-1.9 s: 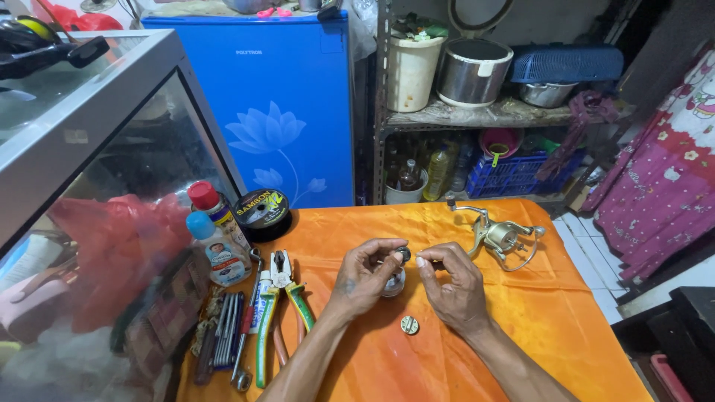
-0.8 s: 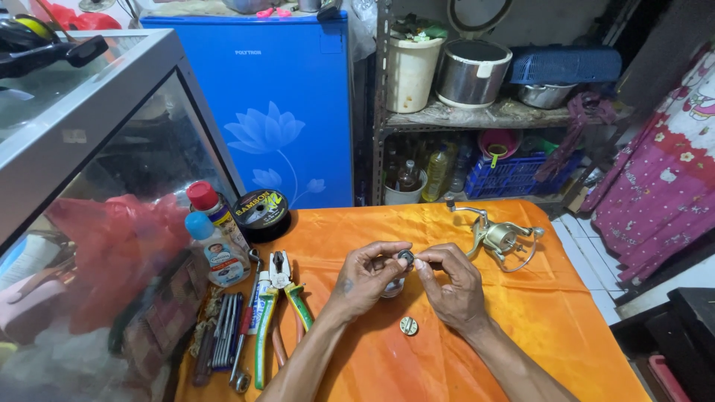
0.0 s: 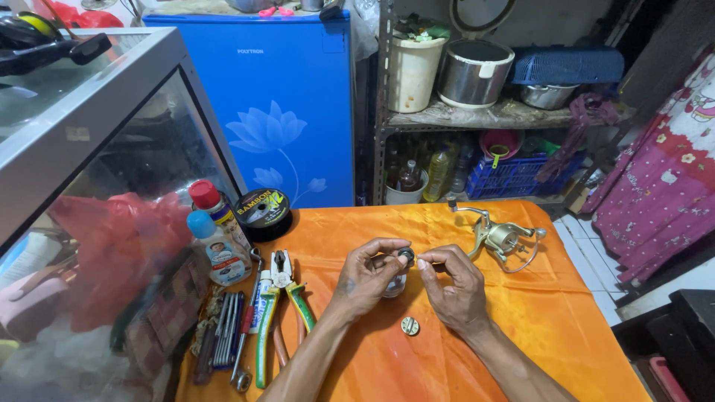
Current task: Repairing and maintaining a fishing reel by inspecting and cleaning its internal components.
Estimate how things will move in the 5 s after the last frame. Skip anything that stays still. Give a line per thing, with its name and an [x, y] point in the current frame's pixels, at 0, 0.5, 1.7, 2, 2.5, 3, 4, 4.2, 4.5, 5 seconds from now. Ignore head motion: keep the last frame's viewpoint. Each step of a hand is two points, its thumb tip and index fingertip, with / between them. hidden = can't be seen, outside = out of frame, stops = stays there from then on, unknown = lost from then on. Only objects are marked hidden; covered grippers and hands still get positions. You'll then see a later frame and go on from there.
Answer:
small black round reel part: [407, 256] [409, 257] [405, 257] [406, 258] [407, 258] [406, 258] [405, 257] [406, 259] [407, 266] [411, 271]
thin metal wire clip: [417, 258] [417, 259] [416, 258] [416, 258] [418, 257] [416, 258] [423, 254] [426, 251] stops
left hand: [407, 260]/[410, 246] [410, 261]/[408, 252] [404, 258]/[409, 245] [405, 261]/[411, 247] [405, 261]/[411, 247] [405, 260]/[410, 245] [406, 260]/[411, 245] [404, 261]/[411, 246] [405, 266]/[416, 252] [410, 272]/[421, 259]
right hand: [422, 262]/[420, 259] [423, 264]/[422, 259] [422, 263]/[420, 259] [422, 262]/[419, 258] [424, 261]/[421, 256] [422, 262]/[419, 258] [428, 259]/[425, 257] [431, 256]/[428, 255] [430, 256]/[428, 255] [435, 252]/[433, 253]

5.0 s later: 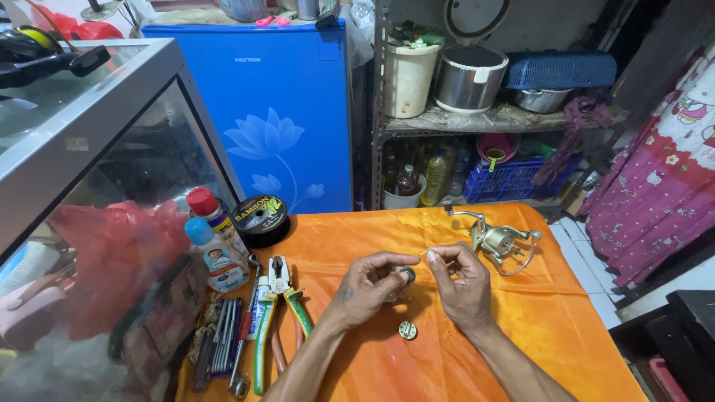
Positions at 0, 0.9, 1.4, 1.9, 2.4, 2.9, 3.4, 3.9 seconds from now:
left hand: [407, 275]/[418, 263] [411, 276]/[422, 266] [405, 269]/[409, 250] stops
right hand: [431, 255]/[430, 256] [429, 256]/[427, 251] [421, 265]/[420, 262] stops

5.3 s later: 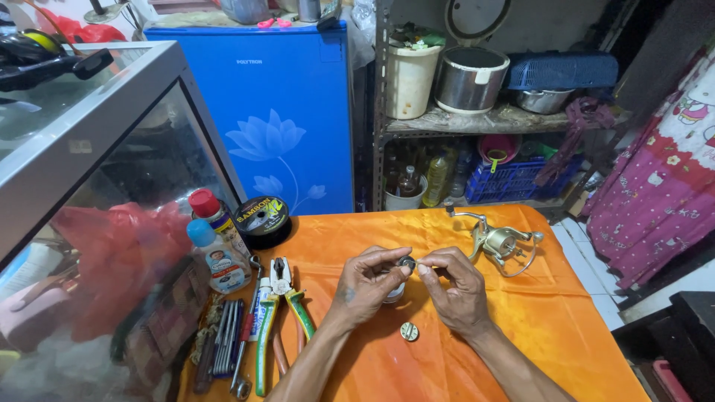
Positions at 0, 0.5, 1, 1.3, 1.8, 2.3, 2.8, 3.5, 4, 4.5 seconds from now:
small black round reel part: [408, 265] [408, 264] [407, 265] [407, 264] [415, 274] [417, 276] [419, 278] [417, 274] [420, 279] [416, 271]
thin metal wire clip: [417, 264] [417, 264] [417, 264] [420, 264] [425, 260] [430, 254] [432, 252] [426, 256] [428, 253] [425, 268]
left hand: [409, 270]/[411, 251] [410, 271]/[412, 252] [408, 269]/[410, 251] [408, 271]/[410, 251] [416, 281]/[421, 258] [416, 282]/[421, 259] [418, 285]/[422, 256] [418, 281]/[422, 261] [421, 288]/[427, 271] [417, 282]/[417, 262]
right hand: [421, 268]/[420, 265] [421, 270]/[420, 266] [422, 268]/[421, 265] [425, 269]/[423, 265] [430, 266]/[428, 265] [437, 259]/[435, 257] [439, 257]/[437, 255] [432, 261]/[430, 262] [434, 259]/[433, 255] [431, 271]/[429, 270]

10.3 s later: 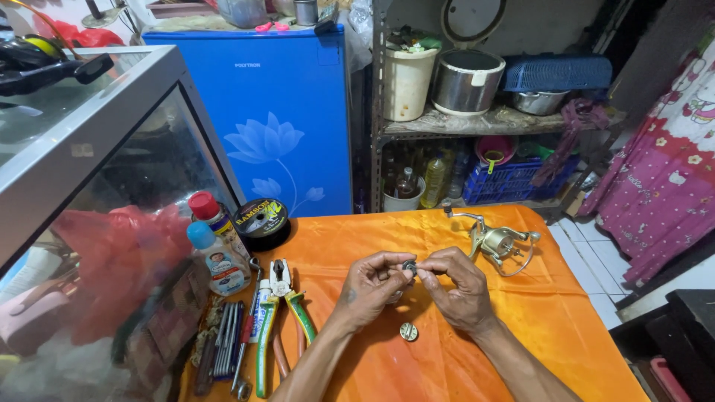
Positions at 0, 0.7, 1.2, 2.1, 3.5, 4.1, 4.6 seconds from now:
right hand: [421, 273]/[419, 267] [423, 272]/[418, 269] [424, 270]/[421, 267] [423, 269]/[420, 264] [421, 270]/[418, 266] [438, 264]/[436, 263] [431, 262]/[431, 262]

